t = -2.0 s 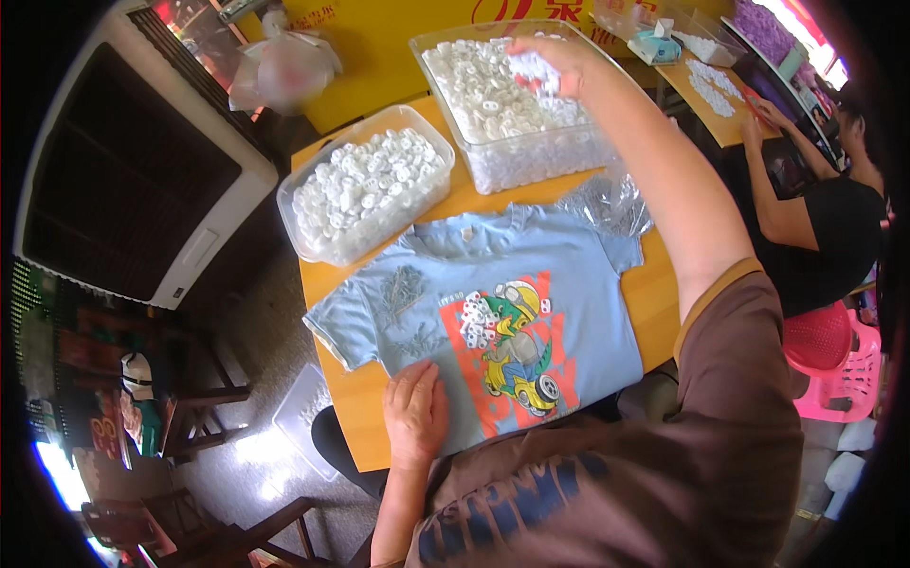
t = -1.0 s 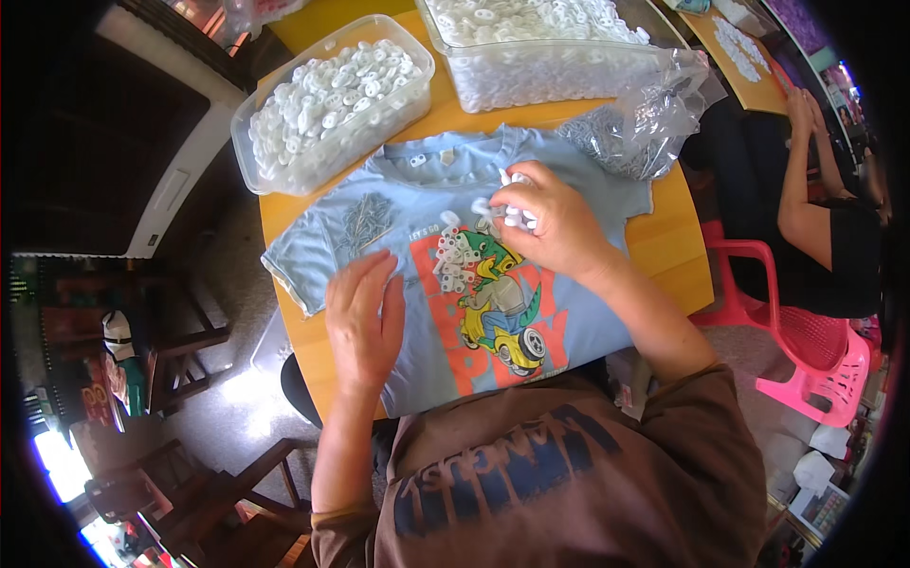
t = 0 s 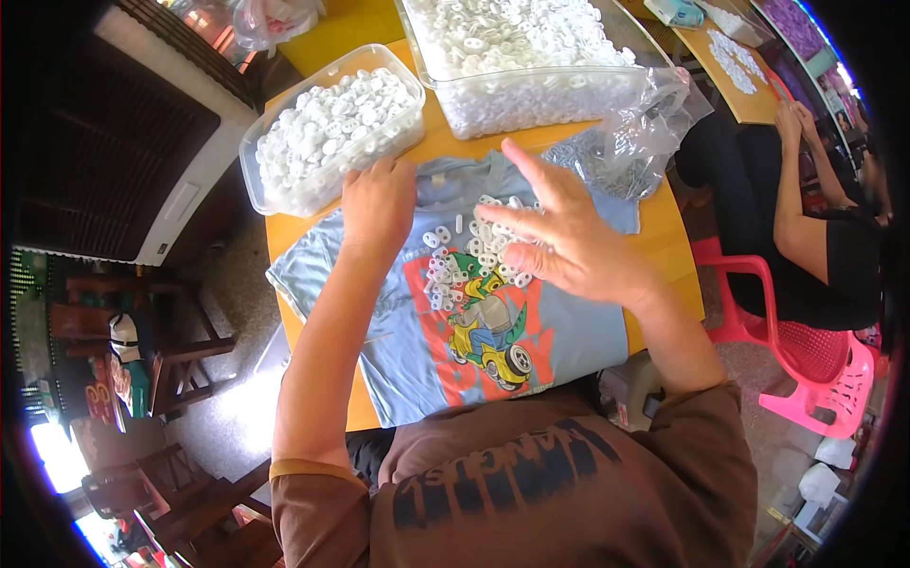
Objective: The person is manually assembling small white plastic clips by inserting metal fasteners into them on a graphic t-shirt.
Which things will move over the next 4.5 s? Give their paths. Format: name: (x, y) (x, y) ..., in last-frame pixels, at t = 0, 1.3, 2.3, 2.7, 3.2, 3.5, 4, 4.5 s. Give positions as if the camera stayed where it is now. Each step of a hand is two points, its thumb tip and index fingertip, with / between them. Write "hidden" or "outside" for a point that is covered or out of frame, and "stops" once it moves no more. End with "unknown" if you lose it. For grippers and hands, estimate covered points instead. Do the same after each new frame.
second handful of white plastic clips: hidden (530, 52) (517, 210) (502, 224) stops
third handful of white plastic clips: hidden hidden hidden hidden hidden hidden (511, 63) (522, 37)
left hand: (410, 180)/(405, 177) (439, 324)/(441, 312) stops
right hand: (508, 260)/(493, 207) (493, 46)/(498, 40) (506, 225)/(506, 205) (498, 237)/(498, 202) (486, 237)/(545, 224) (472, 38)/(491, 30) (456, 74)/(477, 40) (484, 33)/(485, 30)

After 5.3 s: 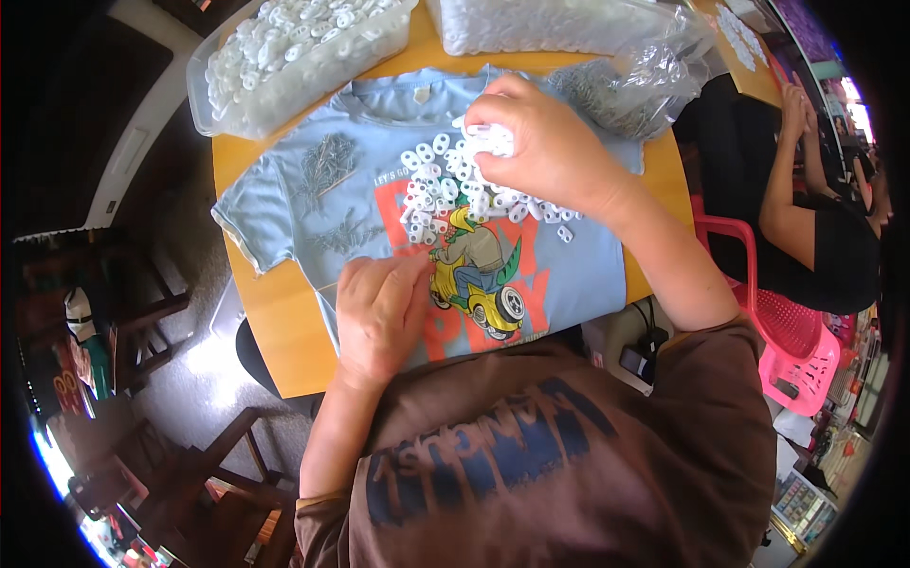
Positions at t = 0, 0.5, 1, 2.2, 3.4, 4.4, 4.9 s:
white oval plastic clip: hidden hidden hidden (430, 240) (415, 306) (351, 300) (367, 308)
small metal pin: hidden hidden hidden hidden (377, 228) (360, 303) (370, 307)
left hand: (420, 277)/(425, 260) (406, 325)/(413, 307) (395, 319)/(400, 302) (422, 282)/(426, 249) (409, 319)/(402, 309) (348, 308)/(345, 287) (368, 316)/(361, 301)
right hand: (488, 154)/(479, 125) (483, 200)/(476, 150) (511, 190)/(489, 160) (484, 266)/(483, 250) (391, 224)/(396, 220) (378, 302)/(365, 282) (387, 313)/(376, 299)

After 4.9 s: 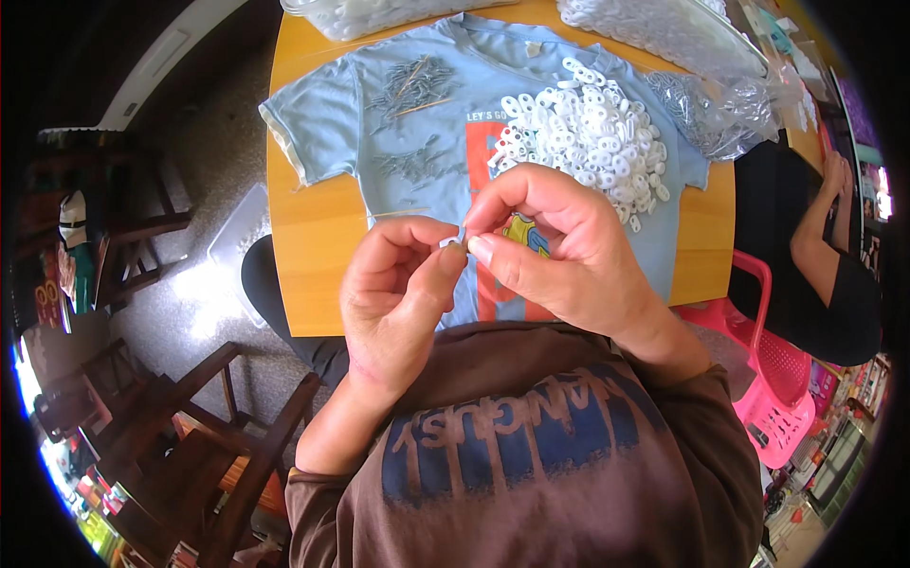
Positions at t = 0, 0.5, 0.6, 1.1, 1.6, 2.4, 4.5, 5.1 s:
white oval plastic clip: (451, 243) (455, 256) (455, 258) (456, 260) (458, 264) (444, 270) (438, 260) (484, 262)
small metal pin: (465, 240) (472, 256) (473, 258) (471, 259) (470, 265) (455, 267) (449, 258) (506, 258)
white oval plastic clip: hidden hidden hidden hidden hidden hidden (580, 178) (544, 239)
left hand: (451, 251)/(444, 233) (444, 266)/(443, 239) (447, 271)/(442, 238) (448, 278)/(439, 241) (454, 283)/(445, 251) (436, 278)/(426, 255) (433, 266)/(426, 244) (471, 270)/(470, 242)
right hand: (483, 251)/(476, 232) (494, 258)/(486, 231) (495, 257)/(487, 230) (496, 259)/(488, 242) (499, 270)/(492, 258) (473, 267)/(479, 259) (591, 192)/(597, 183) (564, 231)/(525, 208)

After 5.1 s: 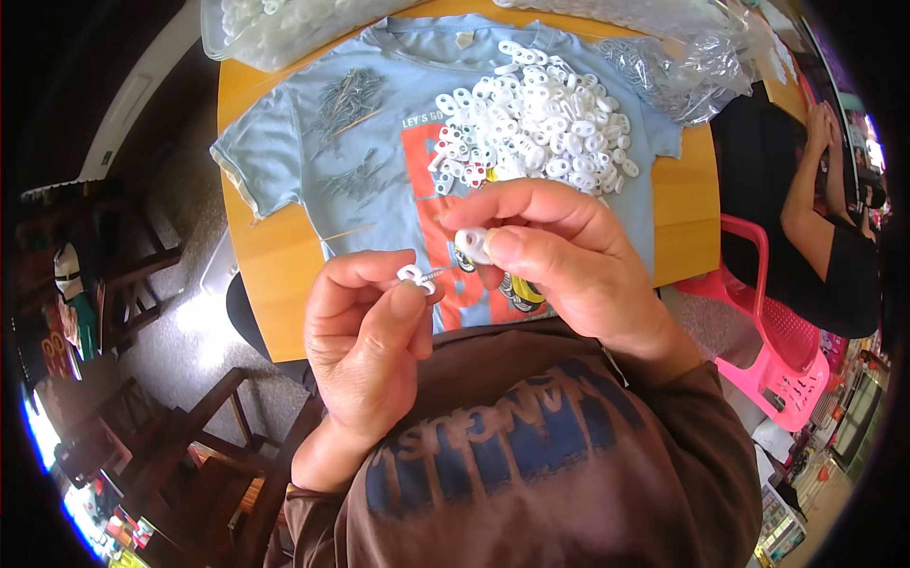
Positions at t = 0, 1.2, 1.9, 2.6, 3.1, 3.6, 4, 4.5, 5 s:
white oval plastic clip: (415, 278) (430, 276) (441, 278) (451, 287) (455, 292) (460, 293) (467, 297) stops
white oval plastic clip: (473, 246) (457, 263) (451, 262) (447, 269) (453, 279) (459, 286) (467, 287) (476, 281) (475, 290)
left hand: (402, 288)/(400, 260) (422, 286)/(413, 264) (431, 304)/(417, 253) (431, 318)/(414, 235) (441, 324)/(422, 261) (446, 328)/(432, 273) (455, 330)/(441, 273) (464, 327)/(447, 261) (467, 329)/(452, 270)
right hand: (493, 235)/(452, 215) (472, 277)/(442, 241) (460, 293)/(422, 228) (457, 317)/(413, 234) (458, 305)/(417, 245) (456, 306)/(428, 252) (465, 314)/(430, 251) (482, 306)/(467, 257) (480, 304)/(469, 265)

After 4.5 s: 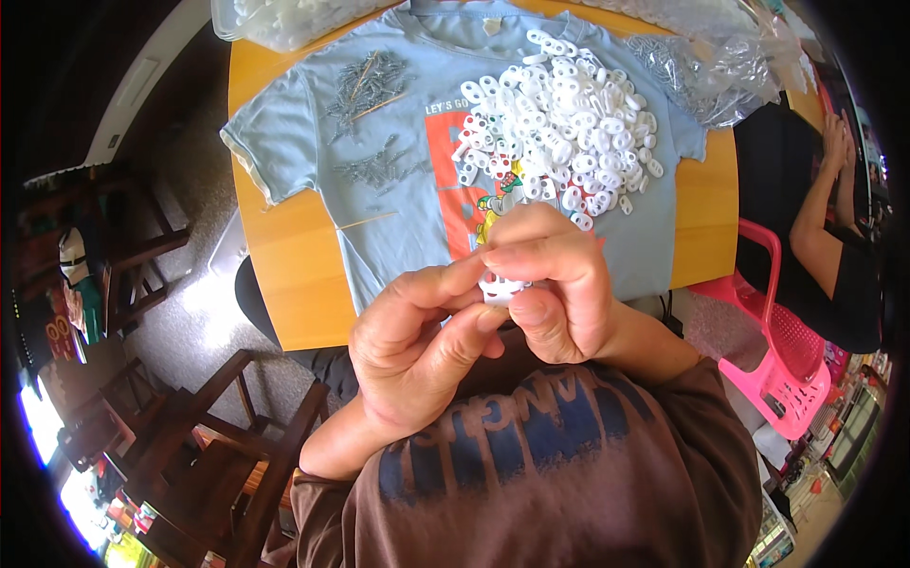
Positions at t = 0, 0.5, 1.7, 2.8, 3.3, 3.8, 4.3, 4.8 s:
white oval plastic clip: (500, 293) (499, 297) (492, 305) (478, 309) (357, 275) hidden hidden hidden
white oval plastic clip: (502, 283) (500, 292) (493, 299) (478, 307) (356, 271) hidden hidden hidden
left hand: (486, 329)/(471, 259) (488, 330)/(476, 270) (484, 333)/(471, 280) (475, 334)/(461, 289) (345, 299)/(329, 262) (213, 319)/(203, 319) (392, 218)/(394, 189) (522, 204)/(519, 178)
right hand: (507, 310)/(496, 259) (505, 307)/(497, 268) (501, 316)/(492, 278) (475, 323)/(483, 292) (459, 309)/(457, 228) (469, 294)/(450, 279) (510, 316)/(501, 308) (508, 316)/(504, 306)

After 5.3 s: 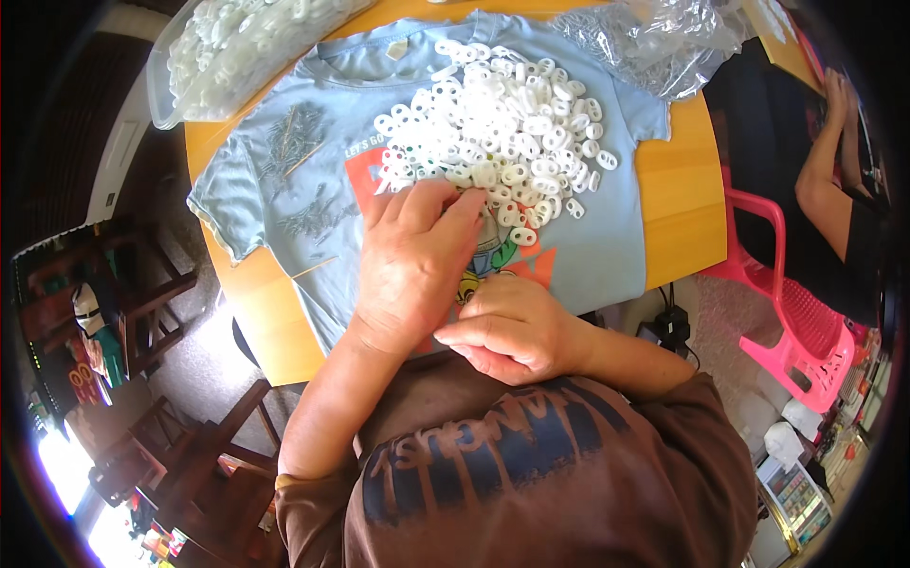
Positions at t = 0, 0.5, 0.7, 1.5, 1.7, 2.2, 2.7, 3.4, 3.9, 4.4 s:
white oval plastic clip: hidden hidden (375, 303) (392, 302) (389, 305) (322, 331) hidden hidden (335, 349) (346, 332)
small metal pin: hidden hidden hidden hidden (352, 213) (324, 317) (332, 337) (346, 345) (344, 338) (345, 335)
left hand: (466, 227)/(474, 199) (420, 276)/(419, 255) (373, 314)/(364, 297) (384, 319)/(376, 304) (379, 317)/(371, 304) (307, 338)/(306, 315) (333, 338)/(336, 328) (338, 354)/(343, 342) (330, 354)/(313, 336) (340, 336)/(323, 326)
right hand: (463, 338)/(449, 336) (468, 327)/(450, 323) (440, 271)/(415, 261) (379, 211)/(373, 203) (367, 205)/(364, 200) (331, 306)/(326, 298) (357, 338)/(337, 334) (368, 351)/(355, 339) (358, 339)/(348, 329) (356, 340)/(348, 329)

